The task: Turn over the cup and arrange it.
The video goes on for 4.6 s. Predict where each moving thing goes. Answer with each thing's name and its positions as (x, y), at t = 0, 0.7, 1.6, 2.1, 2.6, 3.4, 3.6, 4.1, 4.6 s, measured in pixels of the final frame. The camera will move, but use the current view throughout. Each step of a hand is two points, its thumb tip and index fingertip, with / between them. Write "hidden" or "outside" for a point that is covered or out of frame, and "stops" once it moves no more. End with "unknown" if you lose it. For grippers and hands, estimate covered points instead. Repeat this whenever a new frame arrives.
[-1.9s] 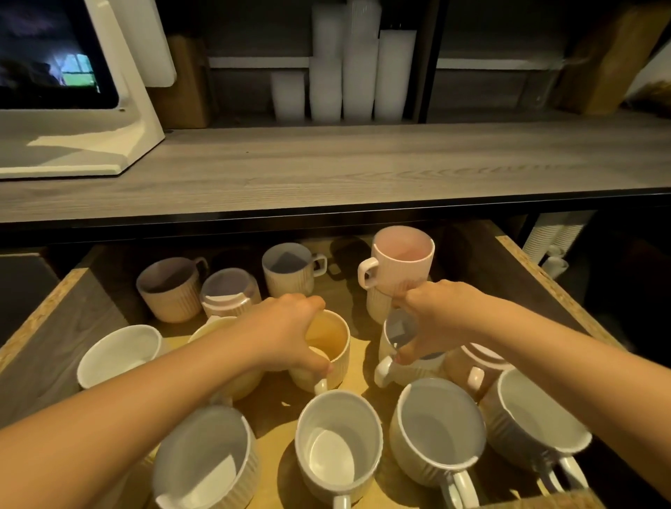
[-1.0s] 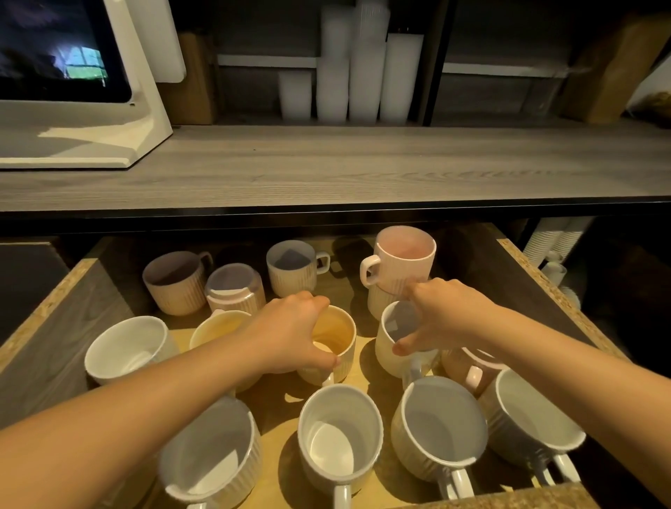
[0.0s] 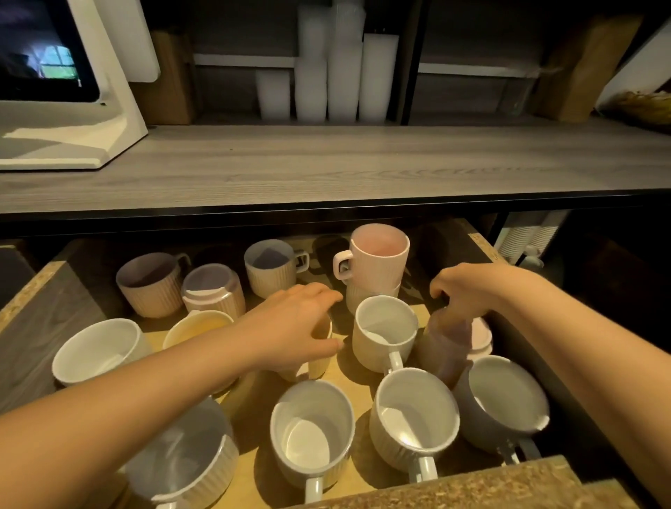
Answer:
pink ribbed mug: (453, 344) (456, 302) (343, 276) (355, 271) (395, 275) (452, 321) stops
pink ribbed mug: (377, 257) (377, 257) (377, 257) (377, 257) (377, 257) (377, 257) (377, 257) (377, 257) (380, 237)
left hand: (356, 333)/(359, 279) (383, 321)/(378, 264) (370, 315)/(346, 225) (351, 311)/(346, 231) (404, 312)/(402, 238) (410, 362)/(399, 298) (409, 364)/(398, 301) (364, 288)/(345, 256) (365, 299)/(348, 246)
right hand: (429, 328)/(436, 313) (441, 315)/(433, 269) (341, 243)/(322, 251) (364, 234)/(339, 243) (389, 292)/(379, 235) (436, 331)/(424, 293) (438, 334)/(427, 307) (386, 265)/(402, 225) (358, 272)/(389, 224)

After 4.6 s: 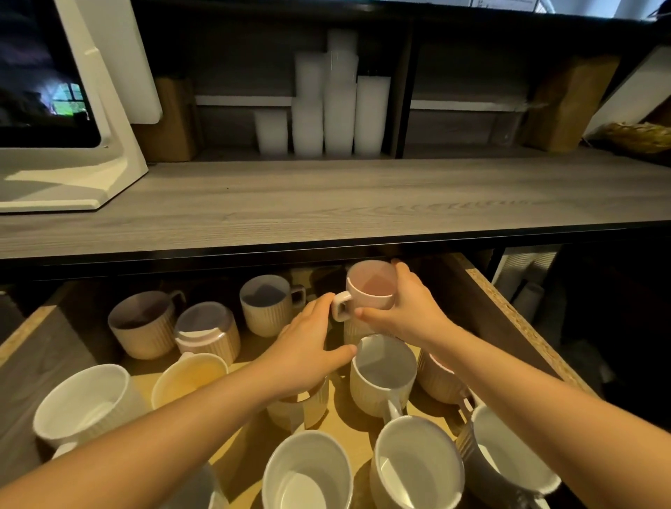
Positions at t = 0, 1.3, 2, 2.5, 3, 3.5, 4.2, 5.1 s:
pink ribbed mug: (371, 291) (373, 316) (423, 287) (411, 284) (411, 302) (411, 301) (418, 294) (412, 303)
white ribbed mug: (359, 329) (359, 329) (359, 329) (359, 329) (359, 329) (359, 329) (342, 327) (354, 311)
left hand: (361, 341)/(343, 285) (379, 347)/(377, 280) (402, 349)/(382, 298) (396, 352)/(369, 313) (396, 353)/(369, 313) (371, 341)/(357, 304) (327, 356)/(320, 311) (351, 331)/(367, 291)
right hand: (353, 311)/(384, 260) (387, 331)/(367, 279) (408, 303)/(429, 264) (400, 300)/(425, 260) (410, 320)/(408, 287) (412, 308)/(406, 282) (338, 318)/(368, 312) (422, 315)/(403, 285)

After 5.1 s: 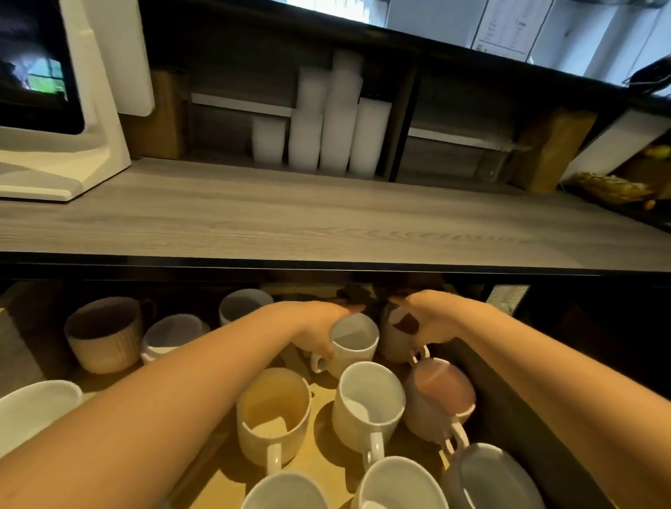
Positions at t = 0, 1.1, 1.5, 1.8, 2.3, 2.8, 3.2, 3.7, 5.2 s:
pink ribbed mug: (174, 337) (174, 337) (174, 337) (174, 337) (167, 343) (179, 343) (171, 332) (218, 352) (207, 336)
white ribbed mug: (350, 342) (359, 333) (351, 344) (325, 346) (270, 352) stops
left hand: (338, 358)/(356, 316) (378, 332)/(344, 333) (322, 355)/(316, 306) (212, 375)/(211, 324) (147, 402)/(152, 343) (142, 403)/(144, 348) (134, 409)/(135, 339) (173, 417)/(189, 316) (177, 360)/(183, 289)
right hand: (411, 345)/(392, 312) (401, 341)/(382, 298) (350, 354)/(337, 326) (270, 363)/(256, 334) (143, 364)/(155, 336) (146, 362)/(176, 331) (153, 332)/(198, 302) (218, 350)/(244, 303) (188, 349)/(221, 286)

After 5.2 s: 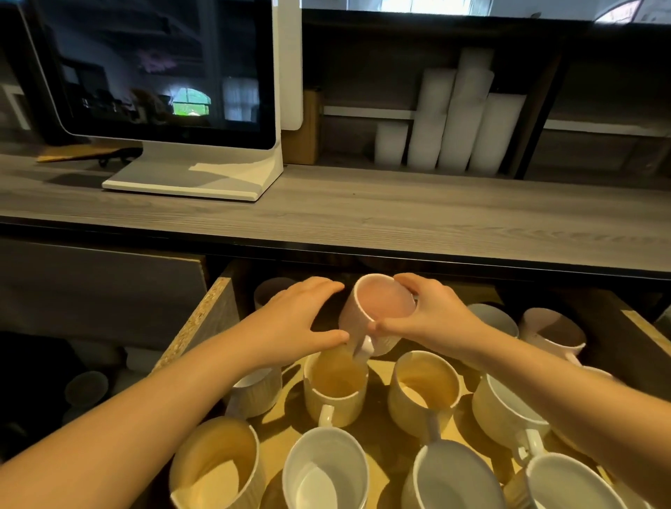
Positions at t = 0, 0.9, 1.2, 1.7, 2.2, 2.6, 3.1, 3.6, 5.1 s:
pink ribbed mug: (376, 313) (334, 315) (339, 319) stops
pink ribbed mug: (272, 293) (272, 293) (272, 293) (272, 293) (285, 302) (281, 312) (280, 321) (283, 322) (275, 318)
pale grey ribbed mug: (389, 297) (389, 297) (389, 297) (382, 309) (411, 321) (410, 319) (410, 320) stops
left hand: (355, 329)/(353, 273) (331, 358)/(327, 305) (334, 367)/(332, 319) (339, 351)/(333, 301) (299, 308)/(283, 296) (289, 315)/(274, 300) (288, 321)/(285, 308) (284, 335)/(286, 306) (268, 322)/(275, 302)
right hand: (362, 321)/(379, 273) (320, 322)/(339, 309) (340, 316)/(352, 298) (374, 316)/(379, 279) (390, 311)/(415, 305) (395, 319)/(409, 304) (396, 318)/(405, 303) (397, 320)/(403, 300) (398, 329)/(401, 305)

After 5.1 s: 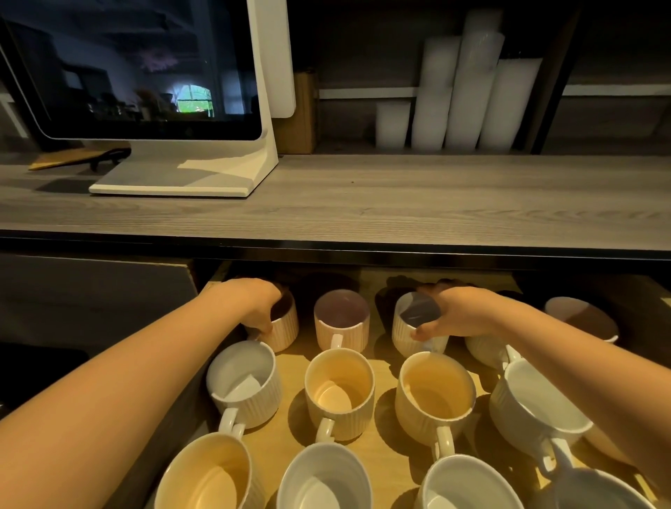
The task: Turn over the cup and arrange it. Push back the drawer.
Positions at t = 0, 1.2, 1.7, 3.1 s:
wooden drawer: (435, 427) (435, 427) (429, 442) (410, 324)
pink ribbed mug: (274, 320) (247, 439) (247, 439) hidden
pale grey ribbed mug: (418, 323) (493, 460) (493, 460) hidden
left hand: (266, 326)/(274, 303) outside outside (400, 298)/(383, 208)
right hand: (405, 328)/(409, 300) outside/(488, 506) outside (430, 307)/(440, 230)

